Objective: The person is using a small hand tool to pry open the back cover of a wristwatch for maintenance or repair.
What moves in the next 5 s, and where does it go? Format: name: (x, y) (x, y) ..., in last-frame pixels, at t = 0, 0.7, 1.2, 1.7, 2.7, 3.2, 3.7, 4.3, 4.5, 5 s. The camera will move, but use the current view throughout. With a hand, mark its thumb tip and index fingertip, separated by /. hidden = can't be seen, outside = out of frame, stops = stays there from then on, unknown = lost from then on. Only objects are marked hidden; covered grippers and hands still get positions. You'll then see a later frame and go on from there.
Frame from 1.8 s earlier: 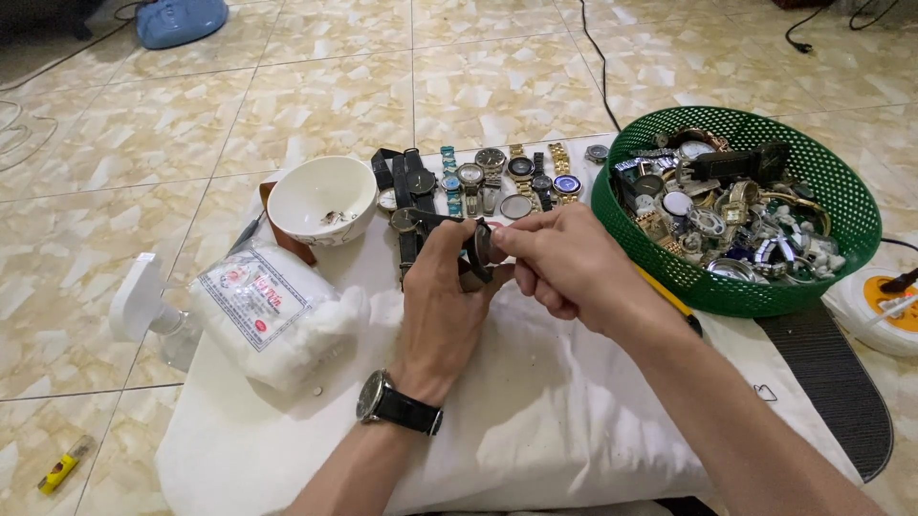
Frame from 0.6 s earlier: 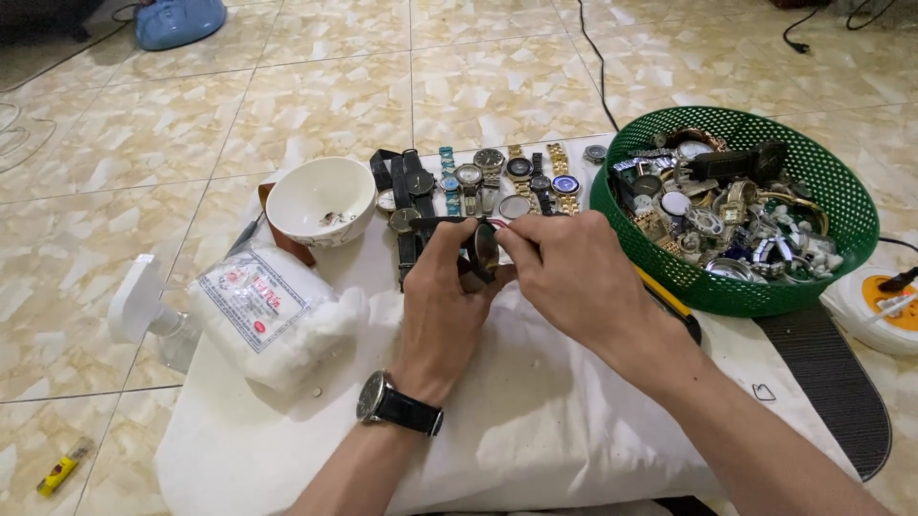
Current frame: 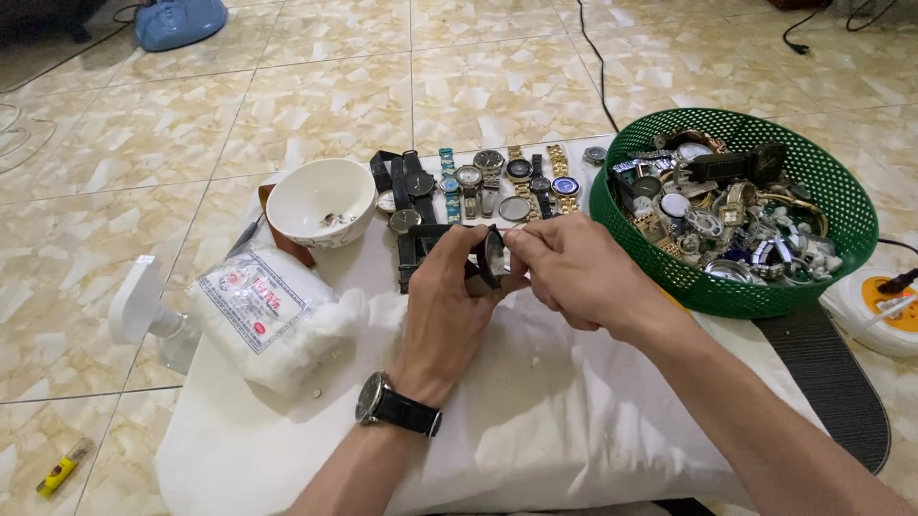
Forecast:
wristwatch with black leather strap: (492, 255) (486, 250) (475, 236) (466, 233) (497, 208) (501, 216) (500, 214) (501, 217) (503, 218) (505, 223)
small red-handled pry tool: (512, 232) (506, 224) (518, 221) (509, 219) (553, 203) (542, 210) (541, 218) (538, 210) stops
left hand: (530, 280)/(489, 230) (528, 273)/(484, 228) (516, 252)/(467, 218) (502, 252)/(461, 219) (475, 233)/(491, 247) (480, 237)/(493, 250) (471, 230)/(489, 250) (476, 237)/(488, 256) (483, 242)/(490, 261) (491, 247)/(495, 266)
right hand: (518, 234)/(524, 280) (513, 234)/(518, 276) (519, 226)/(513, 239) (519, 222)/(510, 243) (519, 203)/(523, 216) (507, 210)/(520, 230) (516, 186)/(505, 225) (485, 202)/(507, 247) (489, 202)/(508, 247) (494, 210)/(512, 245)

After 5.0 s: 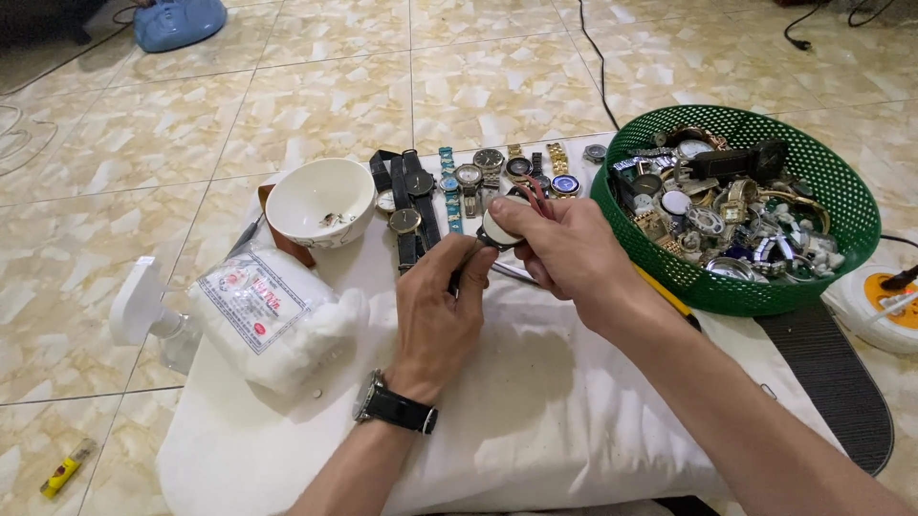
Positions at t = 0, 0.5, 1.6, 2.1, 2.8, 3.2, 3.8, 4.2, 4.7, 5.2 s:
wristwatch with black leather strap: (503, 221) (501, 206) (503, 208) (500, 215) (497, 223) (504, 224) (505, 229) (499, 235) (495, 256) (496, 260)
left hand: (489, 245)/(493, 265) (461, 236)/(491, 261) (477, 242)/(491, 252) (483, 241)/(493, 245) (480, 240)/(490, 251) (486, 244)/(495, 253) (489, 250)/(451, 226) (482, 252)/(466, 229) (507, 246)/(495, 235) (505, 247)/(496, 238)
right hand: (492, 208)/(511, 243) (493, 187)/(503, 225) (491, 194)/(510, 233) (490, 200)/(511, 241) (480, 216)/(490, 242) (487, 218)/(501, 248) (486, 221)/(502, 252) (511, 215)/(531, 223) (506, 211)/(522, 231) (498, 216)/(534, 241)

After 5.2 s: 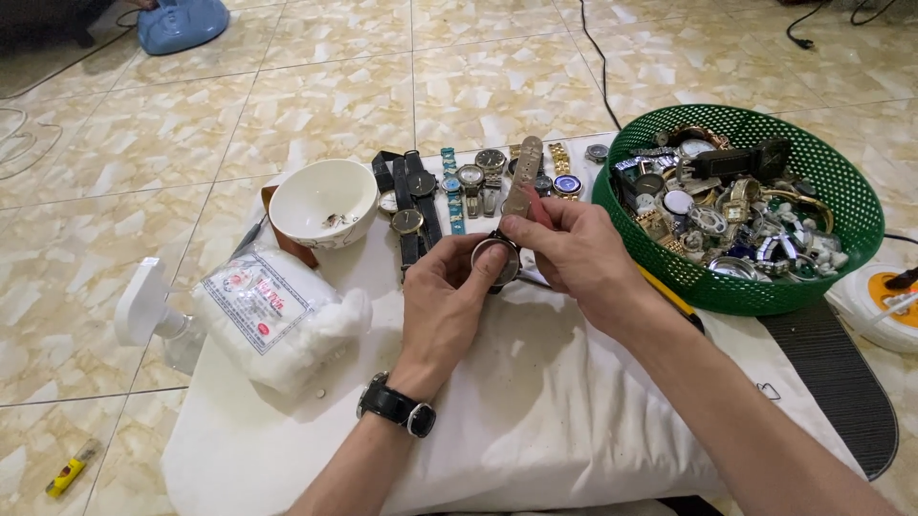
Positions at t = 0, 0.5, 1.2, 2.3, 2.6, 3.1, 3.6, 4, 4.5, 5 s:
wristwatch with black leather strap: (496, 259) (492, 255) (497, 257) (494, 261) (493, 256) (495, 253) (490, 255) (478, 249) stops
small red-handled pry tool: (539, 212) (542, 218) (550, 217) (548, 220) (542, 228) (548, 233) (543, 223) (533, 230) (507, 226) (499, 227)
left hand: (506, 247)/(496, 237) (504, 242)/(495, 234) (504, 243)/(495, 235) (503, 244)/(496, 238) (502, 243)/(495, 235) (503, 239)/(496, 231) (496, 239)/(492, 231) (486, 233)/(475, 226) stops
right hand: (498, 215)/(534, 240) (505, 207)/(523, 228) (510, 208)/(531, 229) (505, 219)/(523, 232) (503, 218)/(519, 229) (510, 206)/(529, 220) (509, 208)/(522, 225) (505, 224)/(511, 229) (502, 228)/(508, 234) (501, 226)/(527, 250)

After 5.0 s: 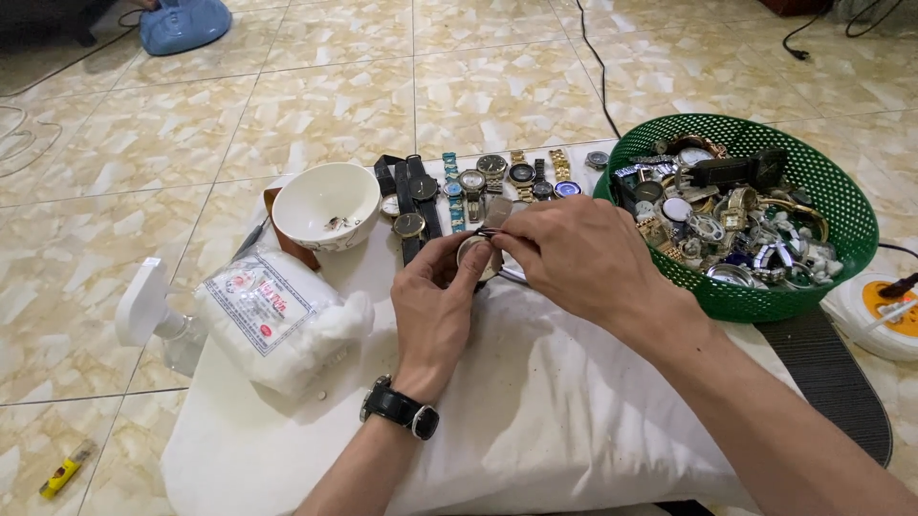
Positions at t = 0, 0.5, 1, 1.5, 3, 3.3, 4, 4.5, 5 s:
small red-handled pry tool: (499, 232) (495, 222) (501, 230) (500, 231) (510, 248) (507, 248) (502, 246) (498, 239) (496, 234)
left hand: (489, 243)/(478, 237) (487, 241)/(482, 237) (485, 246)/(489, 250) (485, 245)/(489, 250) (487, 249)/(496, 263) (482, 249)/(496, 263) (477, 248)/(492, 262) (471, 240)/(488, 257) (472, 238)/(488, 255)
right hand: (501, 231)/(527, 255) (502, 220)/(535, 250) (509, 227)/(538, 255) (513, 229)/(534, 257) (518, 245)/(538, 269) (522, 241)/(533, 271) (517, 243)/(531, 266) (504, 235)/(520, 257) (495, 231)/(512, 256)

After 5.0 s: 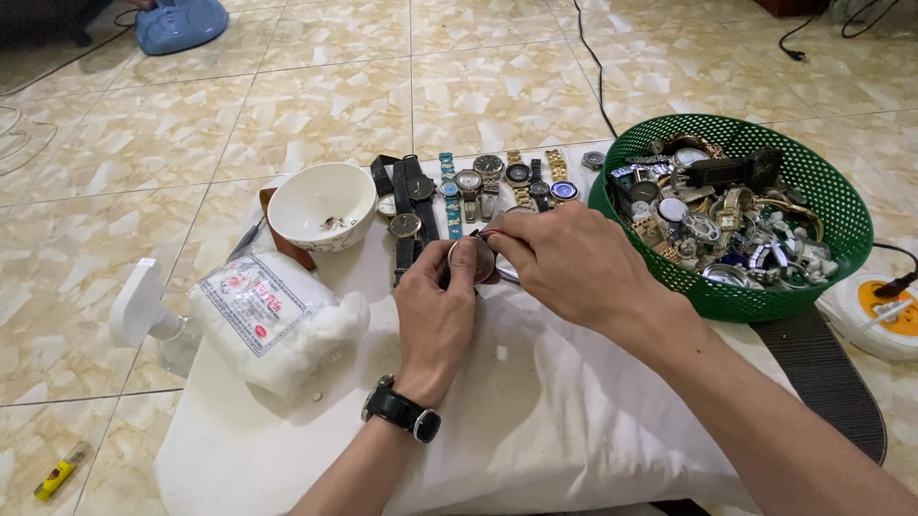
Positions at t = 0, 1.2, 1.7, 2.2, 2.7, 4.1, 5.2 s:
small red-handled pry tool: (493, 234) (498, 217) (504, 218) stops
right hand: (492, 231)/(509, 255) (484, 237)/(498, 241) (494, 229)/(485, 209) (486, 238)/(492, 218) (503, 226)/(506, 218) (512, 224)/(515, 231) (522, 220)/(521, 229)

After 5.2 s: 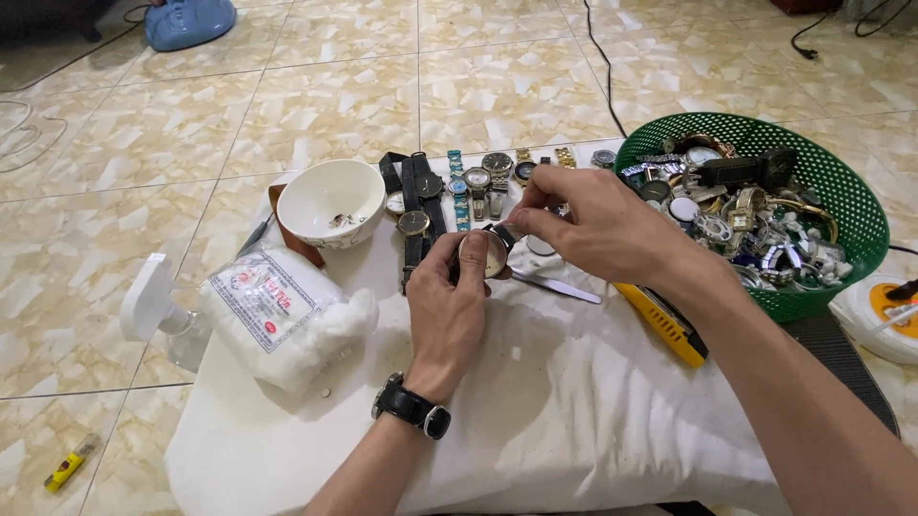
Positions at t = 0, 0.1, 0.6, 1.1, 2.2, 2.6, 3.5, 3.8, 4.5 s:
wristwatch with black leather strap: (485, 254) (485, 253) (487, 254) (487, 257) (489, 265) (489, 266) (493, 272) (492, 269) (486, 268)
small red-handled pry tool: (512, 222) (513, 222) (511, 216) (516, 224) (515, 240) (515, 243) (519, 253) (518, 251) (510, 247)
left hand: (475, 231)/(493, 247) (475, 231)/(493, 248) (478, 230)/(496, 247) (478, 231)/(495, 247) (483, 237)/(497, 256) (484, 238)/(500, 261) (500, 244)/(508, 266) (492, 241)/(507, 267) (482, 236)/(497, 264)
right hand: (530, 218)/(529, 227) (530, 219)/(528, 228) (519, 213)/(505, 218) (520, 215)/(520, 234) (524, 233)/(511, 244) (522, 243)/(503, 241) (530, 248)/(514, 252) (530, 242)/(515, 246) (518, 237)/(516, 256)

